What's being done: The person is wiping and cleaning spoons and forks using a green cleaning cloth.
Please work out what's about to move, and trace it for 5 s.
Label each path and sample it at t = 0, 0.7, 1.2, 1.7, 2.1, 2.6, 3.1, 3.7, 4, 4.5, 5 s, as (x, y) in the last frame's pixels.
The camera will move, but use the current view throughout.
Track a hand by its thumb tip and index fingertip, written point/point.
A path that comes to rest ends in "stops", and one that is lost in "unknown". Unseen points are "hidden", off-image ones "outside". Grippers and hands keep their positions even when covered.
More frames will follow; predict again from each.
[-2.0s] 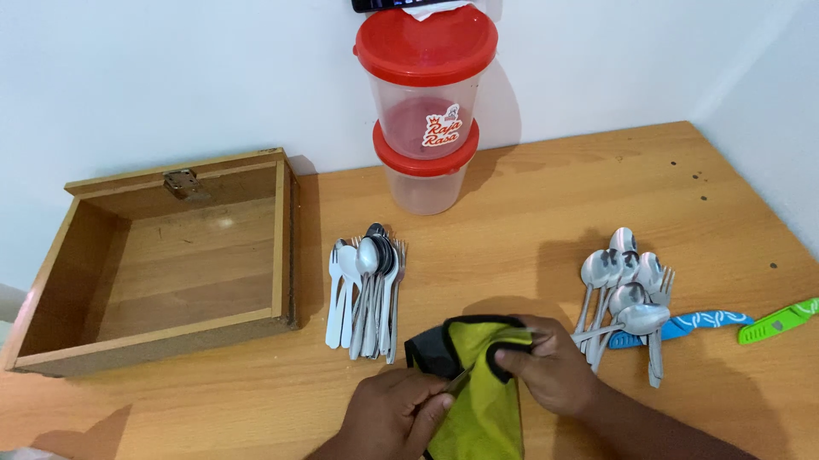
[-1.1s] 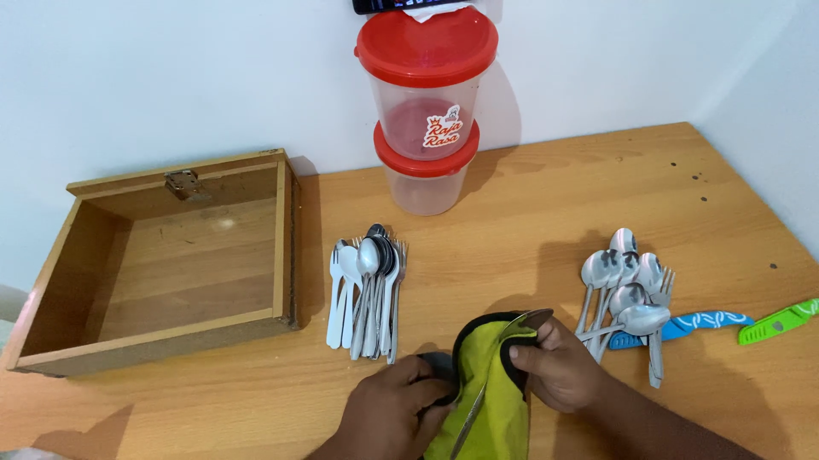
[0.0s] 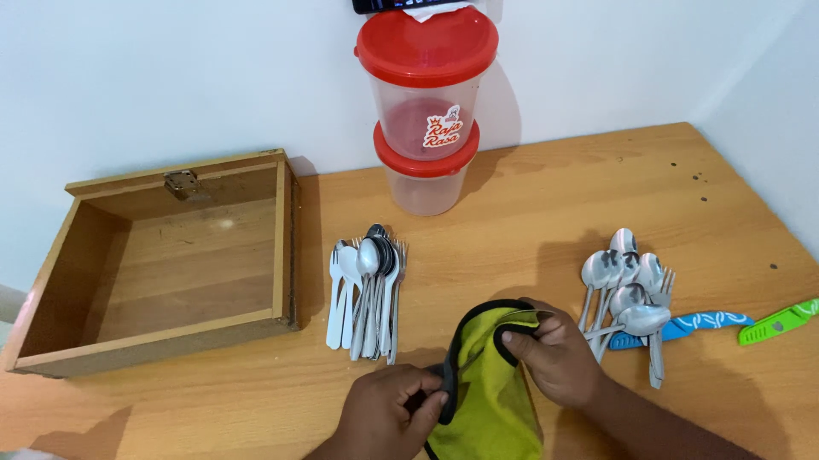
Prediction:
green cleaning cloth: (489, 383) (490, 379) (493, 378) (493, 378) (490, 378) (484, 391) (489, 391) (484, 413) (484, 402) stops
right hand: (504, 339)/(500, 329) (524, 314)/(517, 295) (531, 309)/(527, 317) (525, 311)/(522, 312) (521, 321)/(511, 312) (499, 361)/(492, 363) (506, 346)/(494, 333) (477, 386)/(474, 375) (494, 365)/(484, 360) (489, 369)/(475, 356) (485, 372)/(489, 374)

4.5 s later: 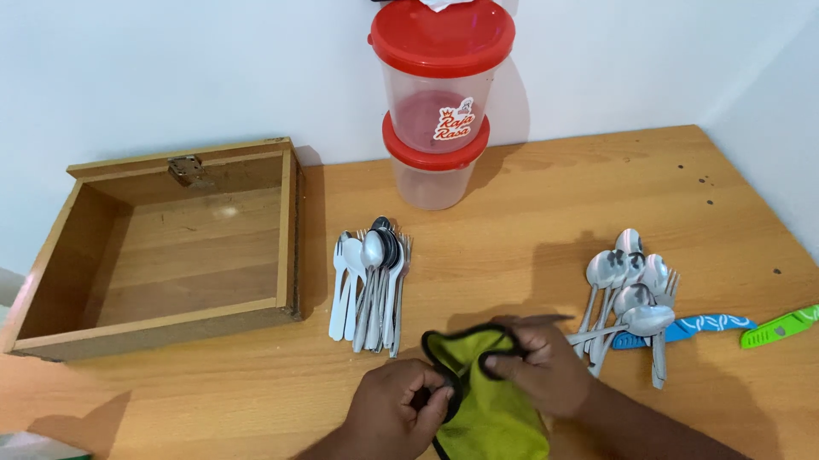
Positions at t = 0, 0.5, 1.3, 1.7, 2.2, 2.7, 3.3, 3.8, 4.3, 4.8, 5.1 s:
green cleaning cloth: (486, 399) (490, 403) (484, 408) (488, 396) (497, 379) (494, 397) (493, 397) (493, 373) (492, 378) (493, 379) (492, 387)
metal spoon: (504, 335) (500, 337) (495, 329) (501, 304) (513, 300) (511, 311) (513, 309) (533, 288) (533, 300) (530, 300) (523, 307)
left hand: (444, 394)/(437, 395) (447, 395)/(438, 398) (443, 386)/(437, 387) (461, 368)/(452, 371) (463, 370)/(461, 372) (466, 371)/(460, 374) (465, 369)/(458, 370) (450, 353)/(451, 332) (461, 357)/(456, 341) (460, 362)/(459, 349) (467, 364)/(466, 356)
right hand: (491, 366)/(478, 352) (487, 368)/(491, 371) (472, 369)/(484, 373) (484, 345)/(468, 321) (501, 330)/(499, 330) (489, 353)/(483, 348) (490, 352)/(484, 347) (512, 320)/(504, 310) (504, 333)/(502, 333) (505, 334)/(501, 332) (500, 344)/(498, 348)

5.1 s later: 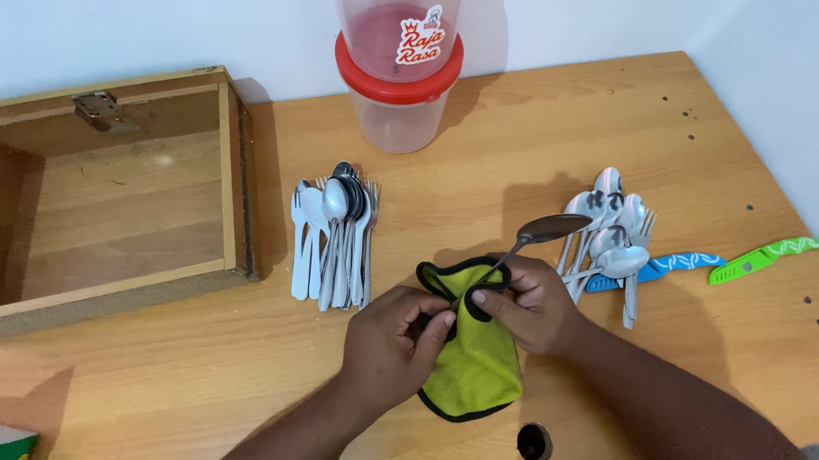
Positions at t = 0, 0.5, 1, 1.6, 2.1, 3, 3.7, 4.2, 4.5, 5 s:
green cleaning cloth: (471, 342) (479, 326) (486, 311) (478, 289) (465, 287) (462, 294) stops
metal spoon: (504, 258) (490, 267) (481, 275) (450, 266) (339, 223) (351, 232) stops
metal spoon: (568, 240) (568, 240) (568, 240) (568, 240) (568, 240) (568, 240) (573, 226) (543, 226) (514, 216) (507, 216)
left hand: (444, 320)/(443, 313) (448, 333)/(441, 337) (439, 342)/(433, 348) (419, 328)/(415, 332) (335, 276)/(332, 287) (389, 288)/(382, 291) (403, 292)/(399, 296) (403, 294)/(398, 298) stops
right hand: (479, 299)/(477, 303) (509, 255)/(502, 248) (515, 242)/(519, 228) (549, 219)/(540, 216) (508, 241)/(503, 247) (500, 294)/(474, 268) (558, 234)/(573, 262) (535, 246)/(525, 234) (517, 251)/(505, 230) (517, 243)/(523, 248)

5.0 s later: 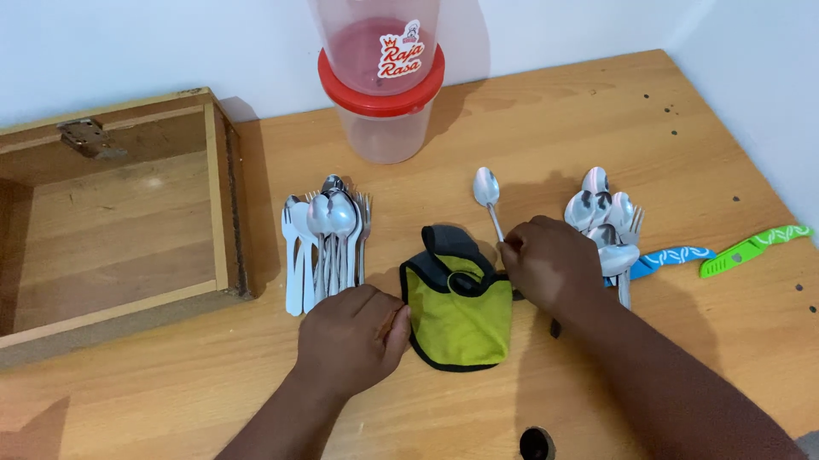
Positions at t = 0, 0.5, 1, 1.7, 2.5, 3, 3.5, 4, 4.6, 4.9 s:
metal spoon: (496, 224) (479, 223) (467, 239) (464, 246) (463, 246) (463, 245) (471, 245) (471, 240) (468, 235) (485, 211)
right hand: (509, 248)/(515, 253) (498, 246)/(503, 246) (494, 248)/(491, 241) (491, 259)/(495, 253) (492, 259)/(494, 252) (488, 258)/(492, 246) (516, 263)/(511, 255) (523, 271)/(513, 253) (519, 270)/(507, 256) (514, 259)/(509, 246)

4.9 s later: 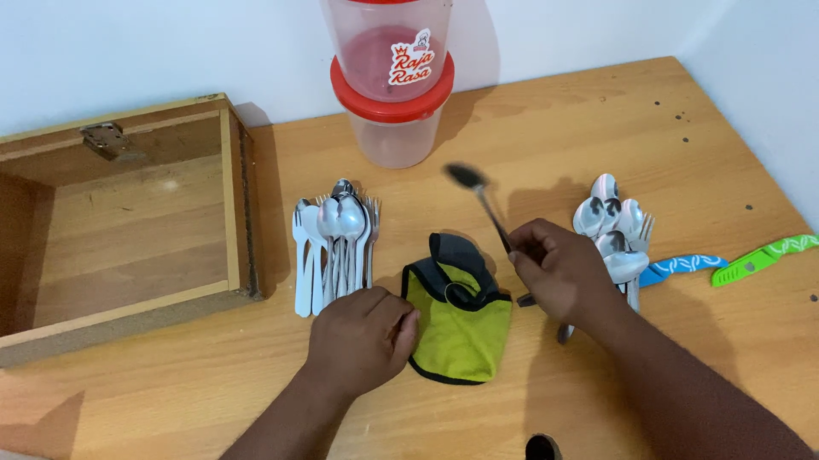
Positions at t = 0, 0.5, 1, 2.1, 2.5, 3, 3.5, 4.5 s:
green cleaning cloth: (457, 312) (457, 312) (457, 312) (457, 312) (457, 312) (457, 312) (457, 312) (484, 282)
metal spoon: (490, 213) (531, 233) (505, 256) (501, 259) (501, 260) (498, 270) (465, 246) (471, 260)
left hand: (409, 314)/(405, 316) (421, 318)/(414, 312) (438, 331)/(425, 324) (435, 327)/(428, 326) (428, 316)/(421, 312) (444, 332)/(437, 322) (421, 317)/(421, 324) (426, 326)/(421, 340)
right hand: (519, 261)/(515, 249) (485, 282)/(487, 284) (466, 300)/(467, 301) (464, 303)/(466, 305) (464, 310)/(466, 310) (461, 312)/(457, 310) (463, 304)/(468, 285) (542, 255)/(538, 221)

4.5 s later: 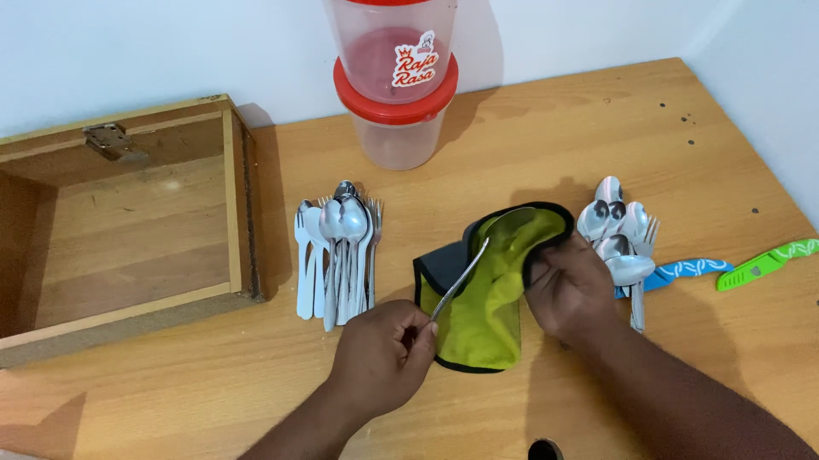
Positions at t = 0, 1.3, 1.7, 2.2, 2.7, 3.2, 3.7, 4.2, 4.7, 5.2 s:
green cleaning cloth: (486, 287) (477, 305) (478, 305) (473, 322) (473, 327) (481, 338) (481, 336) (475, 341) (477, 353) (479, 372)
metal spoon: (473, 263) (482, 287) (485, 285) (488, 280) (508, 264) (515, 258) (517, 257) (523, 252) (507, 272) (506, 290)
left hand: (429, 330)/(423, 344) (437, 345)/(430, 349) (436, 344)/(427, 353) (436, 339)/(429, 348) (438, 330)/(432, 293) (451, 366)/(451, 332) (450, 355)/(453, 343) (422, 318)/(422, 314) (444, 343)/(442, 325) (440, 346)/(433, 348)
right hand: (545, 258)/(541, 224) (524, 249)/(520, 245) (533, 248)/(520, 248) (503, 300)/(495, 279) (500, 294)/(490, 281) (508, 287)/(499, 270) (514, 283)/(509, 261) (508, 282)/(503, 268) (493, 302)/(486, 291) (469, 331)/(464, 319)

